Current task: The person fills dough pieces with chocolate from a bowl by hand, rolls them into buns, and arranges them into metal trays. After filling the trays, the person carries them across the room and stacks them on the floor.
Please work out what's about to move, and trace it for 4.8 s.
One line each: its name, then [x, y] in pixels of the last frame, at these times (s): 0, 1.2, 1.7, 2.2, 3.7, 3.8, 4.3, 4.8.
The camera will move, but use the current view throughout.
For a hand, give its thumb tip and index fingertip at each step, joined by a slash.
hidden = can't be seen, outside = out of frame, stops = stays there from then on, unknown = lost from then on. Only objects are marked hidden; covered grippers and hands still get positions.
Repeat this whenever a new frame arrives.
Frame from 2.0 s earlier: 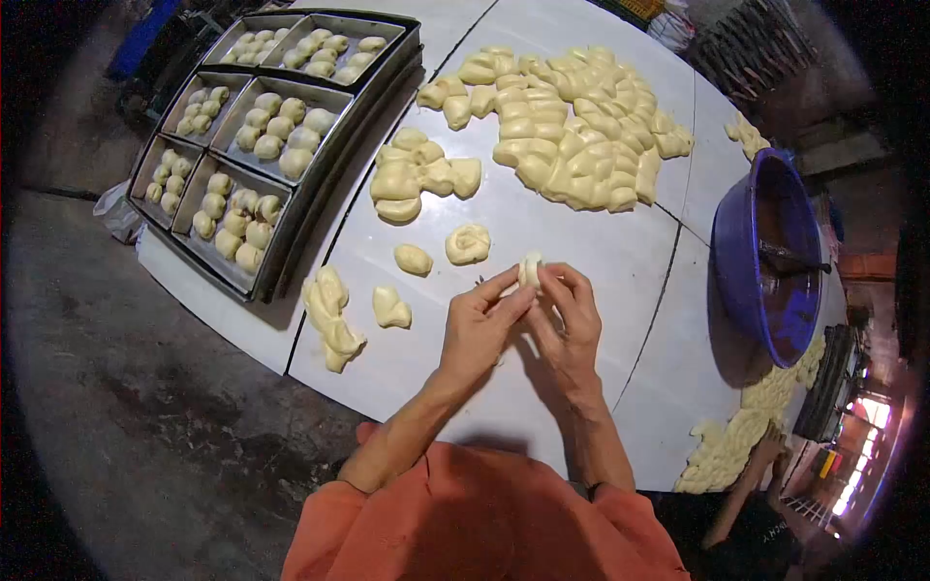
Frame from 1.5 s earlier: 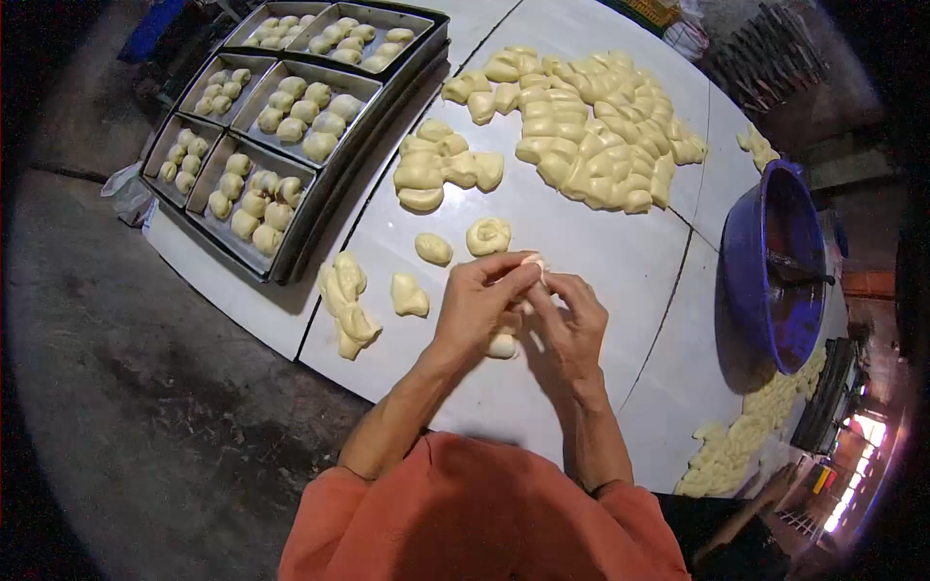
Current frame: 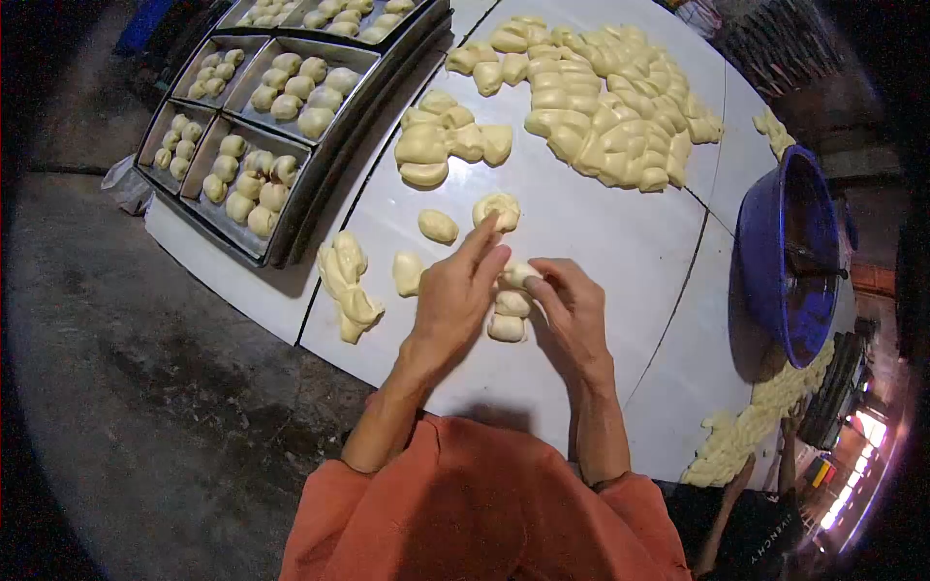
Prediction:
large tray of six metal pans: [269, 116] [269, 116] [269, 116] [269, 116] [265, 79] [270, 80] [281, 86] [283, 91]
filled dough bun: [519, 275] [391, 235] [217, 55] hidden [248, 61] stops
pair of filled dough buns: [509, 317] [370, 271] [203, 76] [236, 92] stops
left hand: [501, 248]/[492, 217] [393, 292]/[365, 219] [210, 81]/[202, 47] [224, 93]/[235, 81] [153, 128]/[155, 116] [153, 128]/[154, 116] [157, 132]/[159, 122] [157, 131]/[159, 125]
right hand: [535, 281]/[533, 268] [400, 243]/[401, 225] [209, 53]/[229, 43] [247, 66]/[255, 59] [350, 18]/[362, 9] [371, 5]/outside outside [387, 12]/[390, 4]

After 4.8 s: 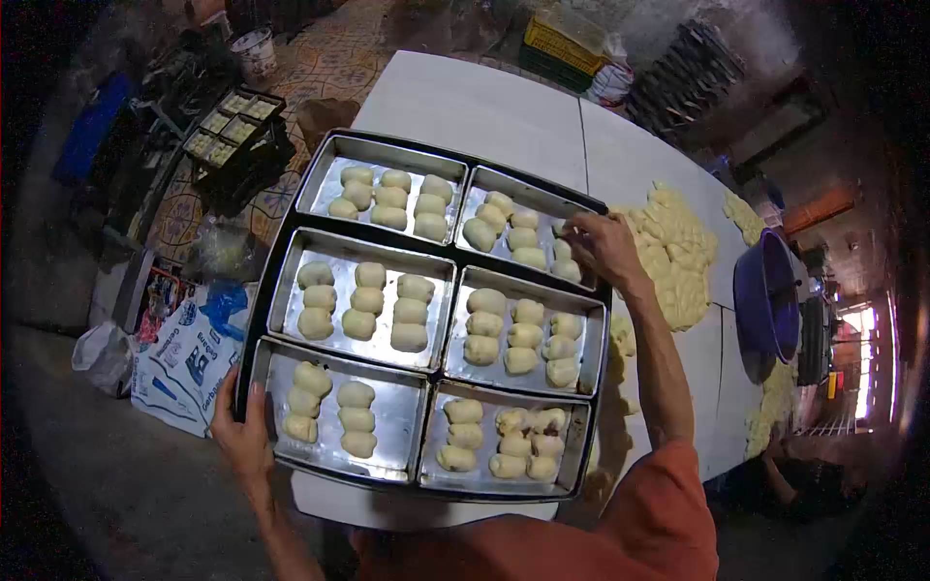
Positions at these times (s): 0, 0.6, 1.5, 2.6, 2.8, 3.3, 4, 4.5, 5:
large tray of six metal pans: [443, 317] [443, 312] [419, 322] [424, 316] [422, 319] stops
row of three dough buns: [305, 401] [305, 401] [305, 401] [284, 407] [278, 402] stops
row of three dough buns: [356, 418] [356, 418] [356, 418] [356, 418] [356, 418] [323, 416] stops
left hand: [252, 385]/[237, 369] [263, 390]/[243, 365] [255, 406]/[254, 353] [292, 398]/[290, 383] [279, 401]/[280, 379] [320, 450]/[313, 438] [322, 369]/[325, 365] [335, 360]/[332, 353] [204, 343]/[199, 324]
right hand: [573, 239]/[573, 229] [610, 297]/[625, 271] [580, 399]/[574, 386] [567, 401]/[568, 398] [566, 407]/[566, 406] [565, 409]/[568, 405] [565, 407]/[575, 398] [566, 410]/[573, 408] [567, 415]/[575, 407]

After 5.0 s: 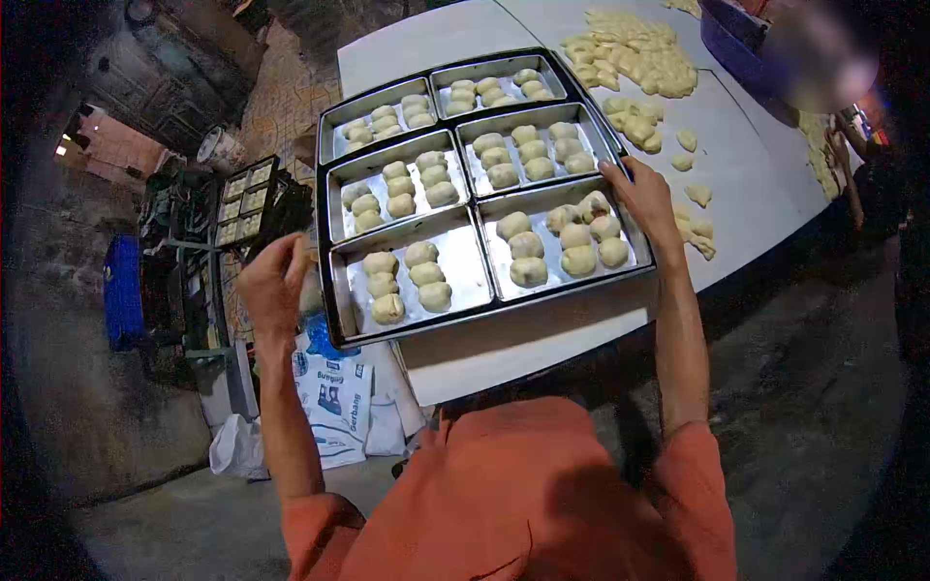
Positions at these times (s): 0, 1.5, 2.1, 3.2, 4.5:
dough piece: [699, 195] [699, 195] [695, 189] [728, 154] hidden
left hand: [303, 240]/[295, 233] [405, 447]/[410, 433] [702, 267]/[693, 260] [751, 152]/[723, 124] [739, 157]/[726, 148]
right hand: [604, 164]/[617, 169] [659, 310]/[654, 286] [710, 192]/[701, 170] [733, 150]/[721, 146] [741, 74]/[734, 71]

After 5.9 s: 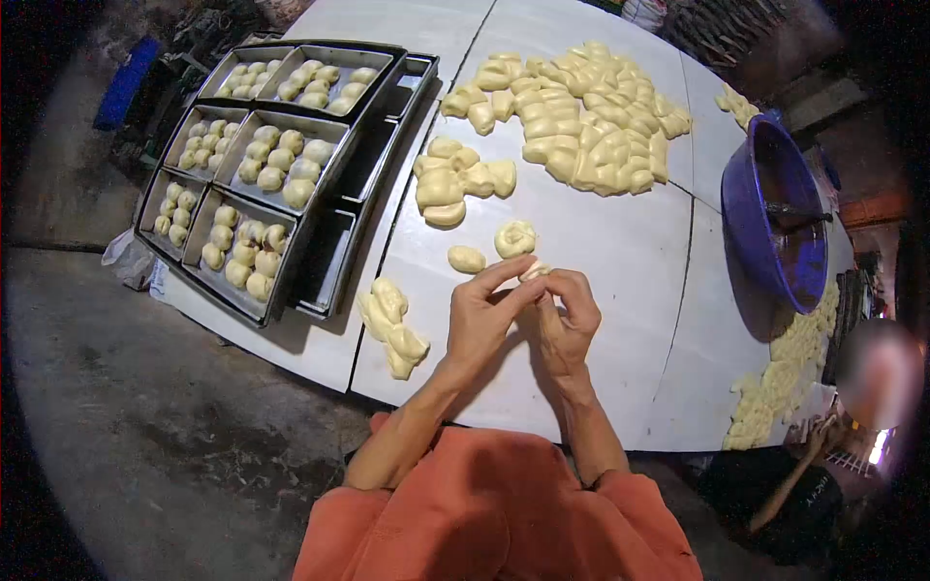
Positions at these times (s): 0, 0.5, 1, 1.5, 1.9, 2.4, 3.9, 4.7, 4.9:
dough piece: [533, 273] [534, 287] [535, 323] [540, 330] stops
dough piece: hidden hidden hidden [388, 300] [399, 304] [448, 303] hidden [701, 235] [593, 246]
left hand: [533, 284]/[530, 260] [536, 297]/[539, 281] [536, 318]/[540, 316] [395, 323]/[370, 287] [394, 336]/[355, 288] [410, 322]/[395, 297] [590, 303]/[589, 284] [656, 244]/[658, 248] [571, 234]/[586, 238]
right hand: [534, 289]/[536, 280] [538, 313]/[546, 289] [545, 310]/[553, 302] [486, 328]/[496, 303] [395, 316]/[398, 297] [453, 302]/[442, 274] [739, 224]/[736, 218] [735, 202]/[719, 197] [627, 228]/[610, 214]

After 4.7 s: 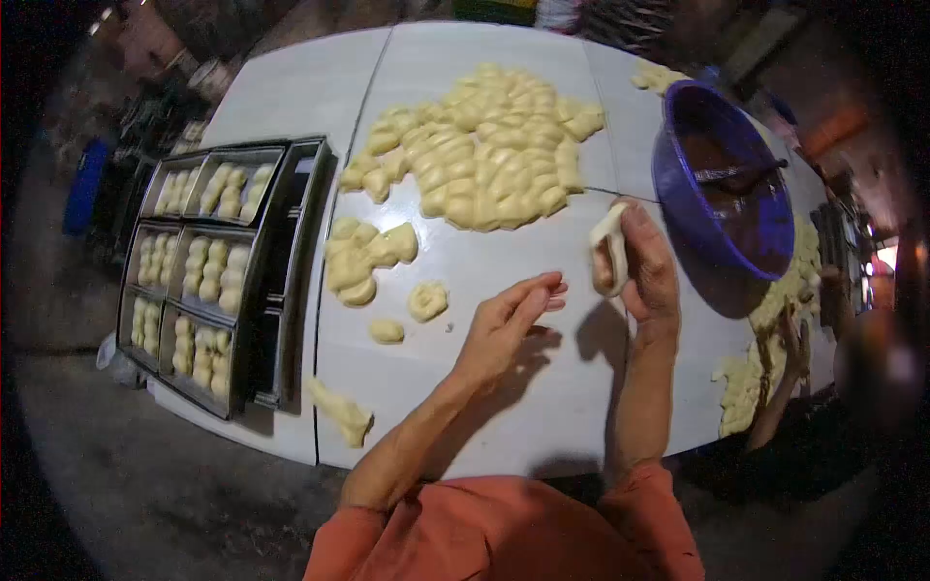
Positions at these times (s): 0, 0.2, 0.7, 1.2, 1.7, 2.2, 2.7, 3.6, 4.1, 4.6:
dough piece: [609, 250] [489, 295] [431, 321] [437, 328] [459, 359] [473, 365] [481, 362] stops
dough piece: hidden hidden hidden hidden hidden [352, 421] [355, 416] [449, 360] [490, 325] [668, 231]
left hand: [539, 285]/[557, 280] [450, 297]/[475, 293] [407, 323]/[411, 305] [406, 339]/[415, 321] [435, 346]/[449, 347] [317, 388]/[309, 369] [355, 429]/[340, 398] [399, 428]/[368, 377] [437, 333]/[414, 295] [586, 335]/[572, 276]
right hand: [634, 205]/[616, 204] [501, 279]/[487, 265] [412, 329]/[411, 319] [415, 347]/[417, 329] [443, 375]/[445, 349] [466, 387]/[474, 373] [360, 416]/[362, 402] [448, 366]/[446, 348] [480, 336]/[485, 313] [694, 228]/[684, 208]

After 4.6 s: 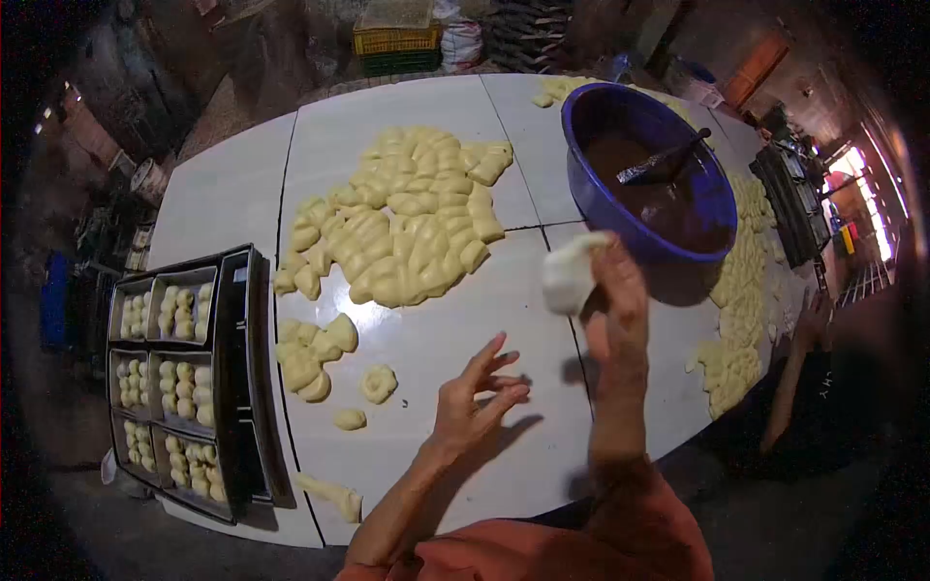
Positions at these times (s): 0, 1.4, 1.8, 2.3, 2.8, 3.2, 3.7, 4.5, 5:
dough piece: [442, 450] [442, 450] [442, 450] [442, 450] [442, 450] [442, 450] [442, 450] [394, 474] [139, 472]
dough piece: [443, 427] [443, 427] [443, 427] [443, 427] [443, 427] [443, 427] [443, 427] [401, 452] [144, 458]
dough piece: [573, 272] [415, 354] [357, 396] [361, 421] [393, 423] [419, 424] [414, 422] [376, 449] [125, 449]
left hand: [523, 388]/[496, 335] [387, 366]/[414, 354] [347, 403]/[352, 385] [352, 401]/[357, 386] [388, 424]/[398, 407] [395, 418]/[389, 395] [387, 476]/[380, 450] [246, 544]/[237, 513] [151, 464]/[143, 441]
right hand: [600, 259]/[586, 240] [429, 325]/[413, 307] [365, 417]/[354, 383] [370, 432]/[366, 412] [393, 407]/[405, 397] [434, 418]/[429, 407] [427, 422]/[414, 399] [386, 477]/[382, 449] [134, 472]/[126, 448]

